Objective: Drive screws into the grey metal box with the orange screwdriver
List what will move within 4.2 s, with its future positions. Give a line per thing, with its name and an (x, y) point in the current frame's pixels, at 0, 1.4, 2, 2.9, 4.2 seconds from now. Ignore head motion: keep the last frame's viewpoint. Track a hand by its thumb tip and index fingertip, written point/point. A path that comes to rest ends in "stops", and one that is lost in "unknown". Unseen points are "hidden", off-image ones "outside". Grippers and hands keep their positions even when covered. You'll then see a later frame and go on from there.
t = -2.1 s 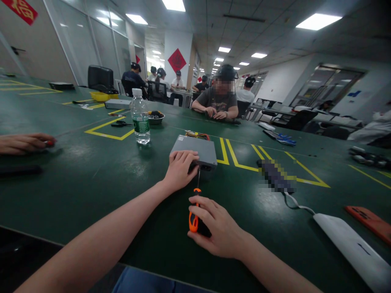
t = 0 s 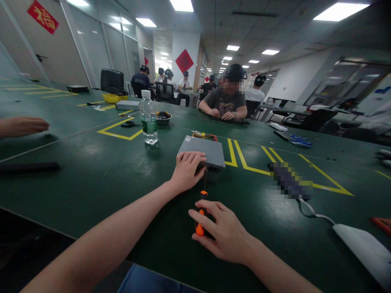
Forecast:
orange and black screwdriver: (203, 203) (204, 203) (205, 204) (226, 205) (225, 206)
right hand: (195, 236)/(192, 213) (196, 239)/(199, 217) (198, 237)/(199, 215) (229, 233)/(222, 217) (219, 237)/(216, 215)

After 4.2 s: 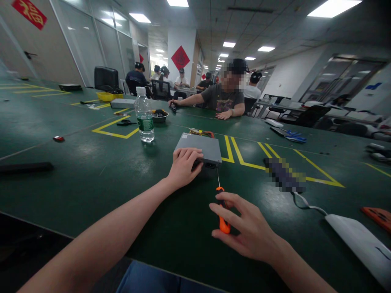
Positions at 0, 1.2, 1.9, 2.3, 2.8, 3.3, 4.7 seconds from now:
orange and black screwdriver: (221, 200) (218, 201) (217, 202) (215, 202) (218, 202) (217, 201) (206, 199)
right hand: (216, 231)/(213, 209) (214, 234)/(211, 213) (213, 234)/(209, 210) (209, 233)/(211, 216) (211, 232)/(212, 215) (211, 233)/(214, 212) (202, 231)/(199, 207)

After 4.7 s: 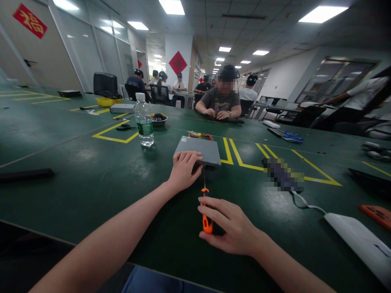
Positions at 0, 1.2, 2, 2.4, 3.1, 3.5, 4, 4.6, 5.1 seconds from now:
right hand: (203, 234)/(199, 210) (201, 233)/(201, 213) (206, 232)/(198, 210) (203, 235)/(202, 213) (206, 233)/(200, 211) (198, 236)/(197, 215) (195, 236)/(197, 218) (197, 234)/(201, 218) (199, 237)/(200, 213)

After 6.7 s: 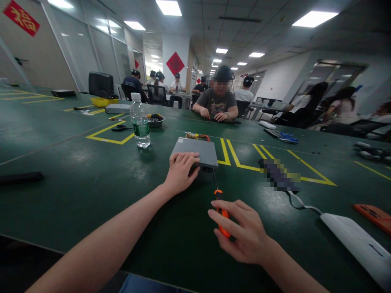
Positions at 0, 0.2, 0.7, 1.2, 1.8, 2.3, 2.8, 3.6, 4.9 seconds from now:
orange and black screwdriver: (221, 203) (224, 203) (225, 201) (223, 206) (220, 207) (221, 206) (221, 207) (217, 207) (205, 207)
right hand: (219, 231)/(210, 216) (225, 227)/(215, 219) (217, 210)/(228, 187) (219, 195)/(216, 204) (214, 198)/(215, 205) (216, 198)/(218, 205) (216, 198)/(217, 204) (215, 197)/(212, 201) (204, 195)/(198, 203)

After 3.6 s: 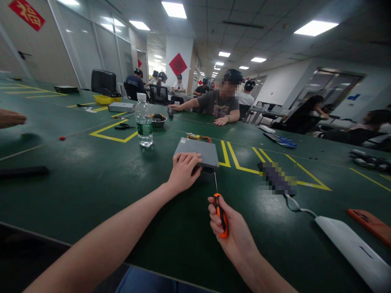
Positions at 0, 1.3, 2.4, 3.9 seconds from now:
orange and black screwdriver: (218, 206) (207, 205) (207, 204) (201, 198)
right hand: (216, 196)/(213, 200) (206, 194)/(200, 201) (206, 193)/(201, 199) (199, 228)/(189, 218)

